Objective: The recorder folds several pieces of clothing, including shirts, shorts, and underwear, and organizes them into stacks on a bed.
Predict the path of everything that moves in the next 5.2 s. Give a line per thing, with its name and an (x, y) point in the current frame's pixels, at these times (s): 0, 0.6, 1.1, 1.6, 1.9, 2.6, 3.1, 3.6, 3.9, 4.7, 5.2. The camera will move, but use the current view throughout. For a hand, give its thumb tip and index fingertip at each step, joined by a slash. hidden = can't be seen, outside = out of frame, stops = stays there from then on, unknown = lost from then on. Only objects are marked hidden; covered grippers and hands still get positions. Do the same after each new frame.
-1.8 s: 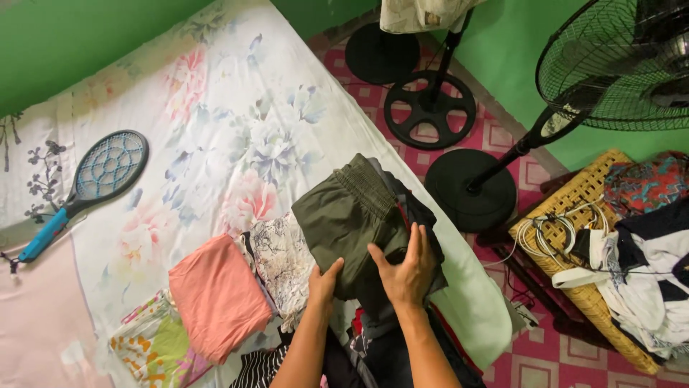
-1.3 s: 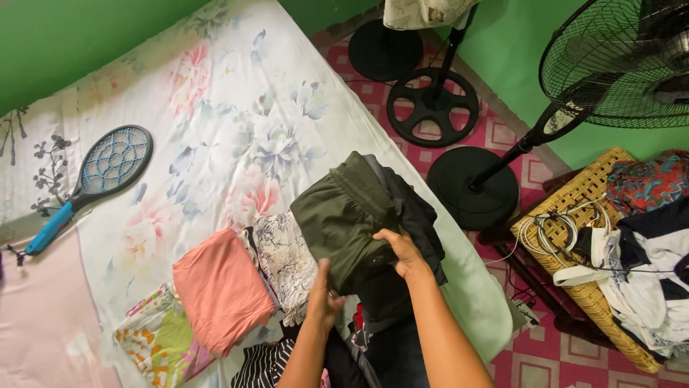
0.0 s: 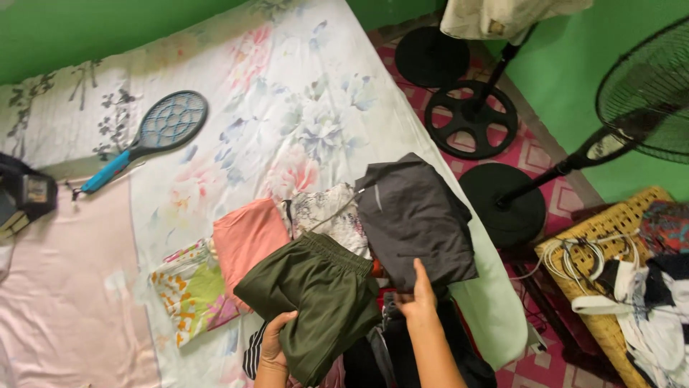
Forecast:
olive green shorts: (312, 302) (308, 315) (309, 313) (356, 257) (420, 213) (384, 223) (384, 223) (384, 223) (384, 223) (384, 223) hidden
dark gray folded garment: (415, 221) (410, 225) (408, 220) (517, 216) (571, 270) (464, 170) (420, 218) (416, 192) (422, 224) stops
black and white striped pants: (255, 350) (255, 350) (255, 350) (255, 350) (255, 350) (255, 350) (255, 350) (255, 350) (293, 338) (322, 354) outside
left hand: (293, 315)/(309, 310) (285, 330)/(301, 322) (288, 328)/(302, 321) (329, 273)/(343, 271) (385, 223)/(405, 218) (381, 215)/(391, 220) (394, 235)/(363, 218) (349, 322)/(344, 307) (297, 375)/(269, 362) outside outside
right hand: (415, 260)/(405, 271) (436, 246)/(440, 254) (430, 233)/(426, 235) (550, 240)/(546, 222) (585, 291)/(572, 274) (484, 235)/(470, 234) (454, 252)/(495, 238) (409, 235)/(416, 210) (310, 372)/(315, 324) (323, 367)/(337, 335) outside

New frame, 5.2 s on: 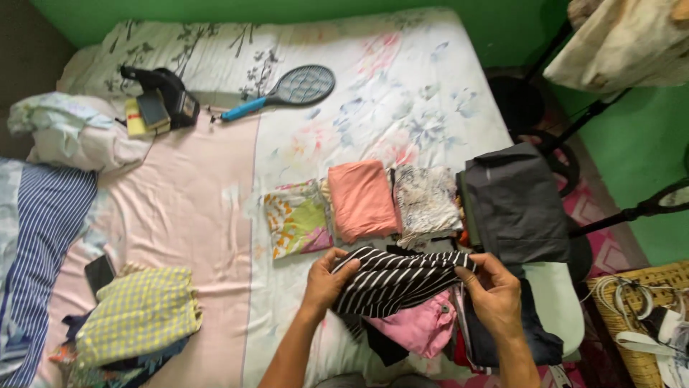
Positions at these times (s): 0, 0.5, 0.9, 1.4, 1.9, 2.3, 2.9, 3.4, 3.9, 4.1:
black and white striped pants: (398, 280) (435, 280) (428, 253) (428, 226) (396, 271) (423, 224) (447, 220) (422, 267) (434, 239) (428, 225)
left hand: (355, 262)/(351, 261) (454, 292)/(434, 245) (403, 200)/(405, 202) (390, 174)/(395, 178) (434, 260)/(442, 190) (439, 210)/(440, 181) (374, 147)/(376, 142) (363, 182)/(377, 163) (387, 249)/(385, 249) (390, 272)/(389, 268)
right hand: (455, 269)/(457, 260) (453, 230)/(469, 231) (508, 249)/(524, 226) (523, 230)/(539, 206) (446, 251)/(438, 227) (439, 268)/(449, 220) (596, 214)/(623, 191) (579, 304)/(582, 286) (474, 188)/(477, 178) (486, 185)/(493, 174)

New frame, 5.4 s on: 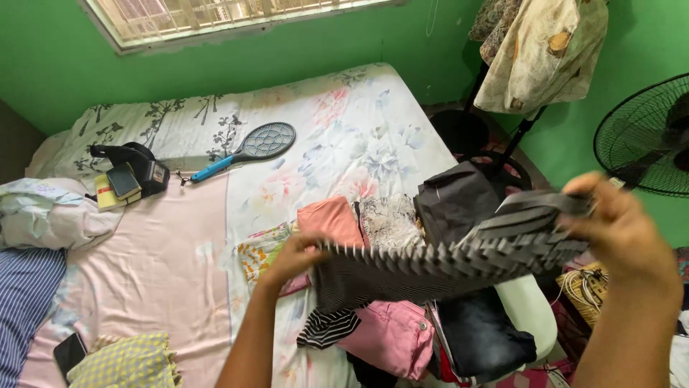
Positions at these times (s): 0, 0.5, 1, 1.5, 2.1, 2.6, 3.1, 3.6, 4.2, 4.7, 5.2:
black and white striped pants: (431, 264) (360, 277) (378, 248) (374, 251) (362, 306) (363, 286) (370, 236) (376, 235) (380, 242) (387, 246) (372, 311)
left hand: (332, 261)/(333, 249) (320, 213)/(329, 210) (334, 218)/(325, 193) (327, 191)/(324, 177) (322, 285)/(307, 283) (311, 233)/(314, 235) (295, 191)/(300, 192) (301, 191)/(302, 190) (326, 220)/(321, 184) (320, 256)/(314, 247) (325, 344)/(329, 331)
right hand: (544, 227)/(546, 209) (412, 265)/(407, 261) (426, 219)/(423, 215) (428, 226)/(430, 215) (402, 317)/(395, 318) (414, 288)/(408, 286) (465, 211)/(459, 209) (448, 212)/(461, 194) (441, 219)/(447, 187) (467, 274)/(468, 263) (414, 347)/(413, 338)

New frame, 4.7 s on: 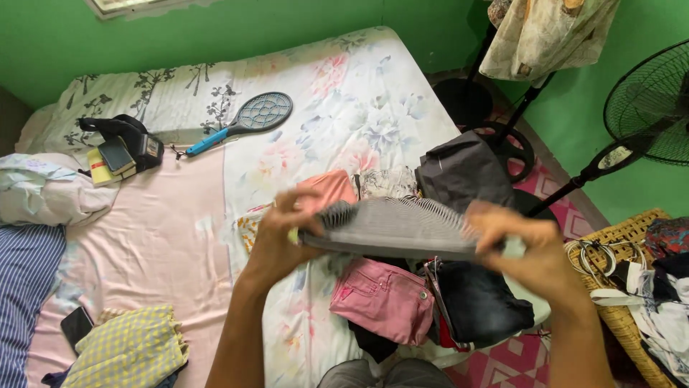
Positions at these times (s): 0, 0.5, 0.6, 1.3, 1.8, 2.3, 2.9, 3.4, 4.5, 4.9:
black and white striped pants: (393, 228) (375, 290) (377, 286) (372, 260) (427, 210) (464, 174) (475, 170) stops
pink denim shorts: (382, 301) (382, 301) (382, 301) (382, 301) (382, 301) (382, 301) (386, 274) (384, 278) (375, 306) (444, 218)
left hand: (323, 240)/(317, 232) (328, 322)/(332, 310) (335, 286)/(333, 279) (357, 273)/(365, 282) (413, 153)/(387, 145) (469, 188)/(457, 166) (373, 297)/(346, 302) (360, 302)/(342, 300) (361, 314)/(370, 314) (433, 209)/(425, 197)
right hand: (477, 258)/(479, 247) (416, 325)/(415, 315) (417, 277)/(419, 265) (387, 270)/(382, 264) (453, 202)/(450, 201) (503, 185)/(510, 186) (414, 273)/(413, 247) (379, 317)/(377, 311) (395, 297)/(394, 300) (476, 247)/(469, 239)

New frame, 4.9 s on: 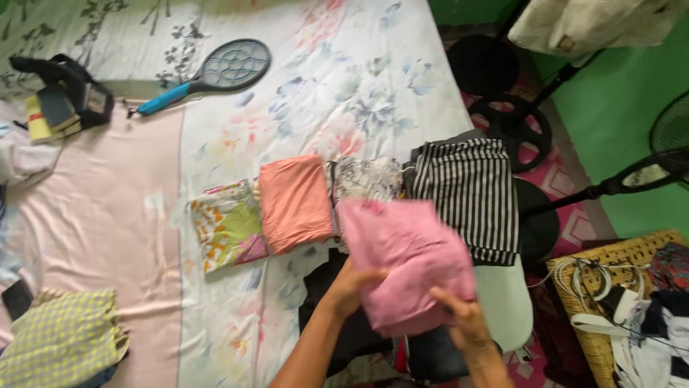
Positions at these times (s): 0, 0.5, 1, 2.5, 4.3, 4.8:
pink denim shorts: (407, 264) (459, 194) stops
black garment: (328, 307) (328, 307) (342, 302) (234, 232) (298, 223) (295, 223)
salmon-topped folded clothes stack: (295, 203) (295, 203) (295, 203) (295, 203) hidden (331, 286)
left hand: (385, 272)/(384, 243) (435, 219)/(422, 208) (344, 294)/(325, 284) (195, 231)/(204, 220) (305, 227)/(307, 228) (314, 276)/(293, 267)
right hand: (438, 305)/(433, 294) (479, 226)/(491, 219) (385, 294)/(390, 276) (240, 233)/(248, 211) unknown

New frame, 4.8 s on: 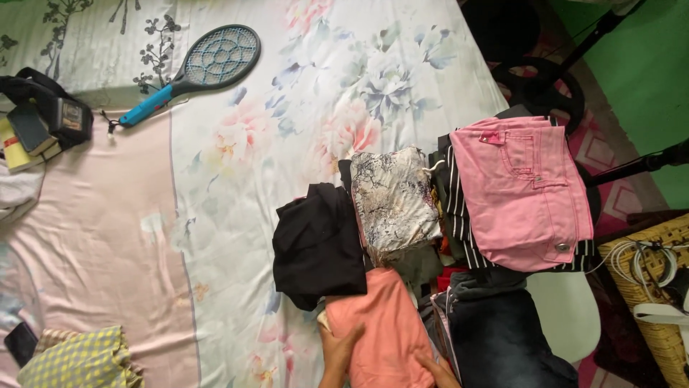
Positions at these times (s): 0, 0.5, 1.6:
salmon-topped folded clothes stack: (377, 329) (407, 324) (411, 353)
left hand: (357, 323)/(329, 310) (389, 313)/(359, 300) (398, 387)/(356, 350)
right hand: (419, 369)/(417, 346) (457, 358)/(466, 342) (509, 344)/(530, 325)

